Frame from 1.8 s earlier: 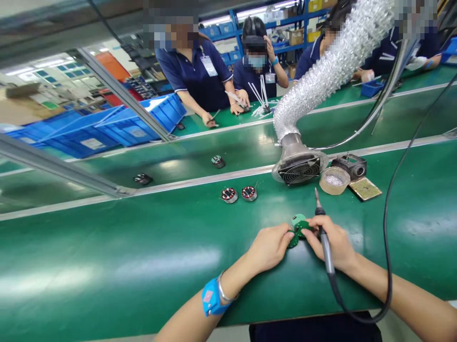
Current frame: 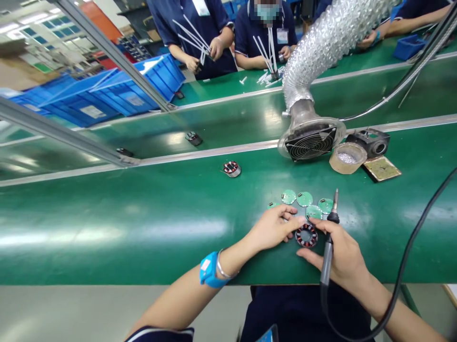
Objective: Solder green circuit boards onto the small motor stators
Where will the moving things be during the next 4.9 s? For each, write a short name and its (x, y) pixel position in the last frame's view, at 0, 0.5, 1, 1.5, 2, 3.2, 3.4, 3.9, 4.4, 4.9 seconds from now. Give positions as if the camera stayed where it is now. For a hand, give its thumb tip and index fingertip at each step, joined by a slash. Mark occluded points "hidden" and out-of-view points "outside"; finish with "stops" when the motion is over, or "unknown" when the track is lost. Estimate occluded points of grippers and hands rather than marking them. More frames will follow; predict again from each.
soldering iron: (329, 247) (334, 240) (356, 222) (358, 225) (357, 244) (357, 253) (368, 274) (349, 291) (357, 290) (336, 249)
round green circuit board: (326, 205) (326, 205) (327, 204) (331, 224) (323, 228) (309, 226) (310, 227) (311, 226) (311, 227) (306, 226)
left hand: (306, 221)/(298, 216) (296, 222)/(288, 225) (283, 231)/(284, 220) (293, 236)/(297, 227) (295, 228)/(300, 223) (304, 233)/(302, 233) (304, 232)/(302, 235) (302, 232)/(302, 235) (302, 232)/(302, 235) (296, 233)/(303, 232)
right hand: (307, 248)/(315, 227) (319, 246)/(314, 222) (329, 219)/(333, 206) (334, 226)/(341, 210) (338, 238)/(329, 228) (334, 236)/(322, 223) (353, 264)/(338, 234) (340, 278)/(325, 255) (348, 277)/(334, 258) (320, 238)/(311, 230)

